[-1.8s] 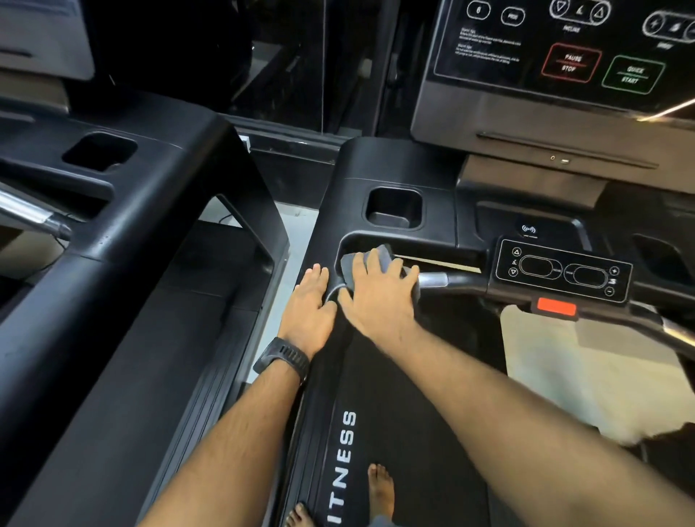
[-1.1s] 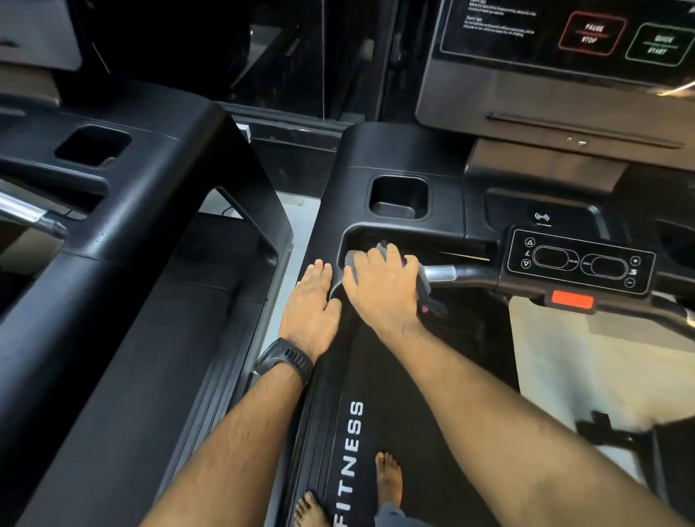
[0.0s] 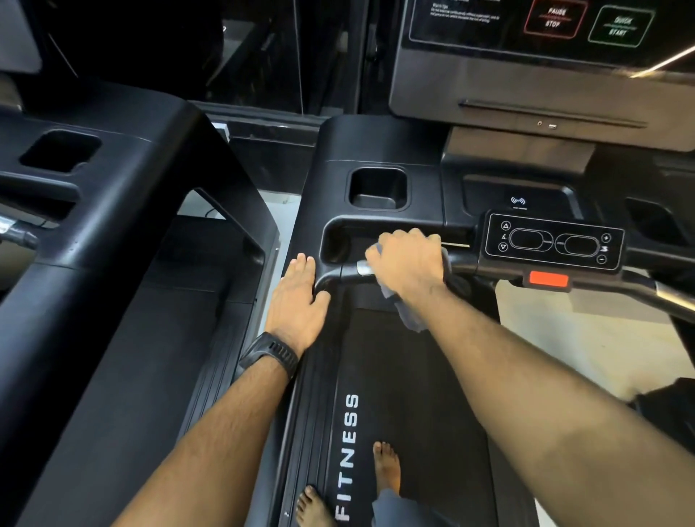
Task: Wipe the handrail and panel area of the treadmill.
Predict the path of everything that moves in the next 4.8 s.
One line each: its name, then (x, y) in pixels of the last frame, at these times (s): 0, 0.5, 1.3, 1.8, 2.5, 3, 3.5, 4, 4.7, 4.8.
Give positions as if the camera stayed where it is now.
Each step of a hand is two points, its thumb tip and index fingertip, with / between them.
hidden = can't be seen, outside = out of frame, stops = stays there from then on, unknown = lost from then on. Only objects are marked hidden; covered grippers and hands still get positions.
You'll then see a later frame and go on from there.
gray cleaning cloth: (415, 272) (418, 258) (439, 271) (427, 275) (380, 268) (370, 270) (379, 258) (376, 269) (390, 265) (387, 266)
right hand: (378, 244)/(387, 254) (398, 254)/(407, 259) (412, 248)/(421, 256) (392, 248)/(401, 259) (337, 255)/(347, 265) (330, 259)/(340, 266) (394, 289)/(359, 262) (385, 290)/(341, 290) (401, 296)/(373, 294) (400, 296)/(371, 293)

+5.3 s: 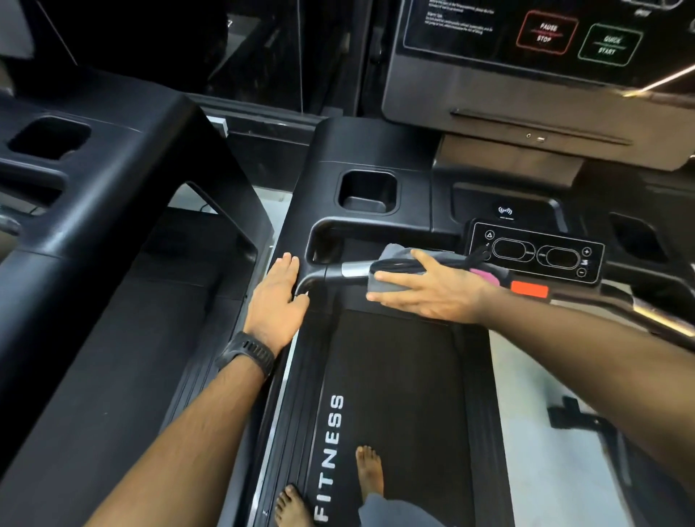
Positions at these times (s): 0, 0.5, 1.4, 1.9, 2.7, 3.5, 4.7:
gray cleaning cloth: (415, 267) (372, 269) (355, 280) (296, 337) (293, 376) (294, 374) (277, 415)
left hand: (299, 291)/(292, 251) (298, 293)/(292, 253) (295, 296)/(293, 257) (284, 313)/(298, 286) (281, 328)/(278, 295) (287, 338)/(276, 310) (278, 371)/(268, 338)
right hand: (415, 292)/(375, 292) (384, 296)/(340, 295) (341, 292)/(333, 246) (297, 341)/(295, 288) (292, 339)/(315, 311) (297, 335)/(316, 307) (285, 371)/(306, 334)

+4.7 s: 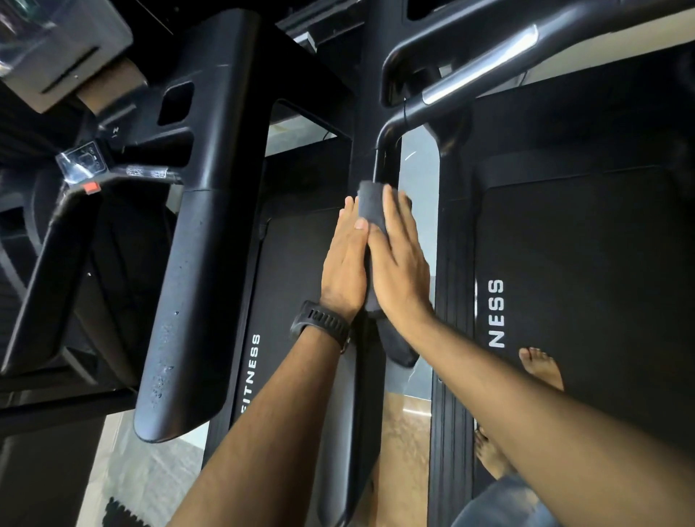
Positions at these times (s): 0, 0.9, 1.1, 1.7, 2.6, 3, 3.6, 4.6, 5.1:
gray cleaning cloth: (380, 266) (386, 308) (394, 302) (392, 319) (389, 340) (391, 369) (388, 400) (374, 464) (380, 474)
left hand: (365, 221)/(358, 200) (362, 243)/(359, 217) (362, 253)/(358, 225) (363, 269)/(359, 239) (362, 288)/(358, 254) (362, 304)/(357, 266) (359, 335)/(355, 293) (352, 387)/(349, 333) (349, 403)/(348, 348)
right hand: (374, 221)/(392, 183) (377, 255)/(401, 220) (383, 253)/(406, 226) (382, 275)/(406, 244) (381, 294)/(405, 260) (379, 321)/(405, 285) (376, 352)/(401, 313) (363, 430)/(391, 378) (373, 429)/(397, 378)

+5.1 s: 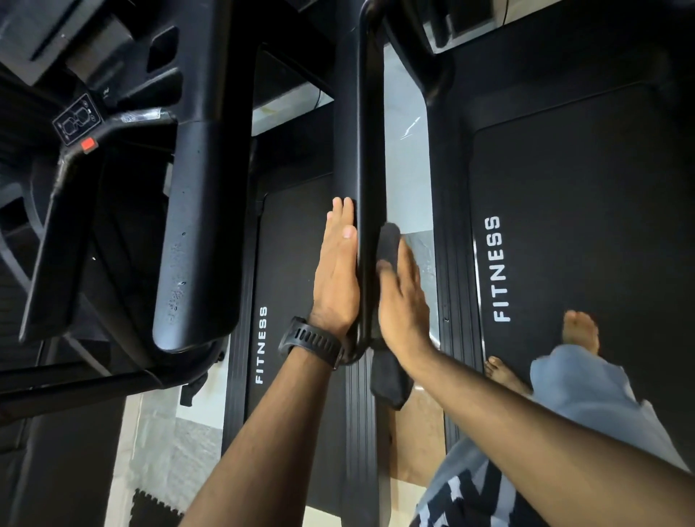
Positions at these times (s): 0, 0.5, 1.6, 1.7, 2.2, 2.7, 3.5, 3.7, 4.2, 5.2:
gray cleaning cloth: (389, 313) (382, 318) (664, 13) outside outside outside outside outside outside outside
left hand: (352, 230)/(349, 204) (358, 265)/(347, 235) outside outside outside outside outside outside outside outside
right hand: (378, 267)/(397, 231) (379, 282)/(394, 241) outside outside unknown

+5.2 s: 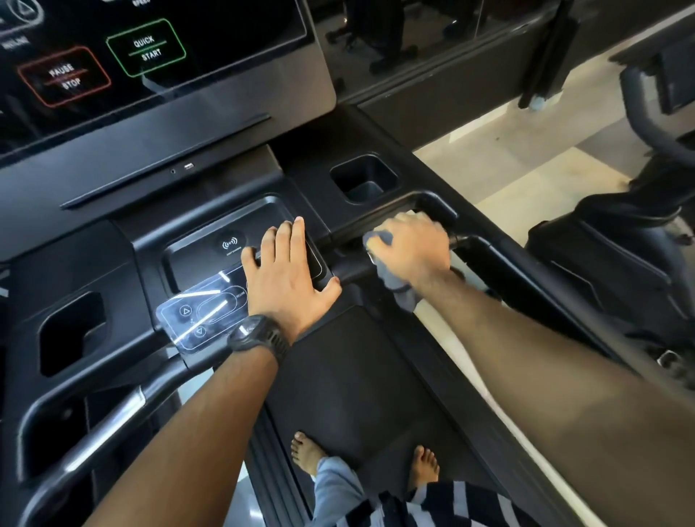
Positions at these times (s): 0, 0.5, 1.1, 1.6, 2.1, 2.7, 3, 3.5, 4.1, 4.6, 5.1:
gray cleaning cloth: (397, 264) (406, 261) (423, 259) (406, 264) (369, 278) (362, 258) (368, 257) (400, 258) (403, 261) (381, 274) (394, 271)
left hand: (334, 277)/(294, 221) (335, 276)/(294, 221) (334, 277)/(294, 220) (335, 276)/(294, 220) (331, 278)/(293, 221) (325, 269)/(306, 215) (321, 273)/(309, 214) (324, 274)/(314, 211) (326, 278)/(319, 213) (320, 273)/(317, 214) (323, 270)/(315, 212)
right hand: (378, 235)/(390, 239) (393, 237)/(403, 237) (399, 229)/(408, 233) (391, 231)/(397, 240) (343, 240)/(356, 250) (340, 257)/(361, 237) (341, 244)/(367, 227) (387, 225)/(407, 219) (399, 236)/(448, 247) (390, 242)/(432, 262) (401, 238)/(438, 259)

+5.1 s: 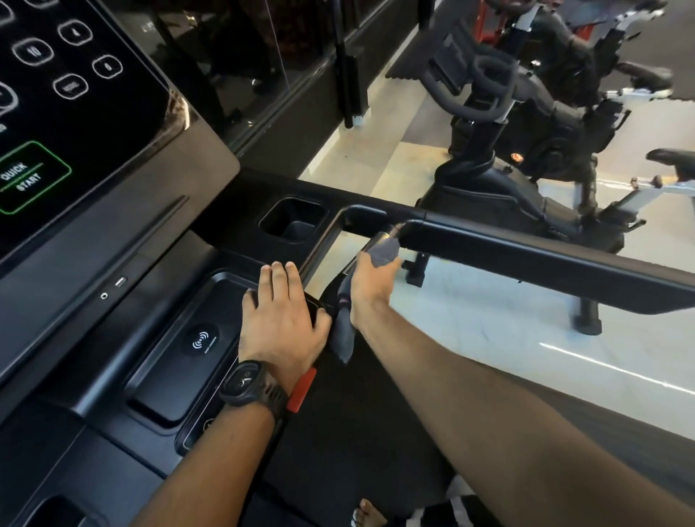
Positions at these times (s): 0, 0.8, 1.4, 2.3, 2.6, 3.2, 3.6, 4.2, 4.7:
gray cleaning cloth: (367, 278) (364, 268) (352, 278) (262, 244) (255, 245) (259, 253) (249, 241) (262, 251) (266, 258)
left hand: (322, 304)/(285, 259) (325, 299)/(287, 255) (308, 302)/(272, 259) (246, 279)/(207, 260) stops
right hand: (361, 247)/(393, 251) (343, 249)/(362, 223) (325, 270)/(335, 250) (242, 262)/(230, 231) (234, 264)/(218, 235) (243, 274)/(223, 244) (233, 255)/(220, 227) (247, 266)/(230, 235) (256, 267)/(237, 238)

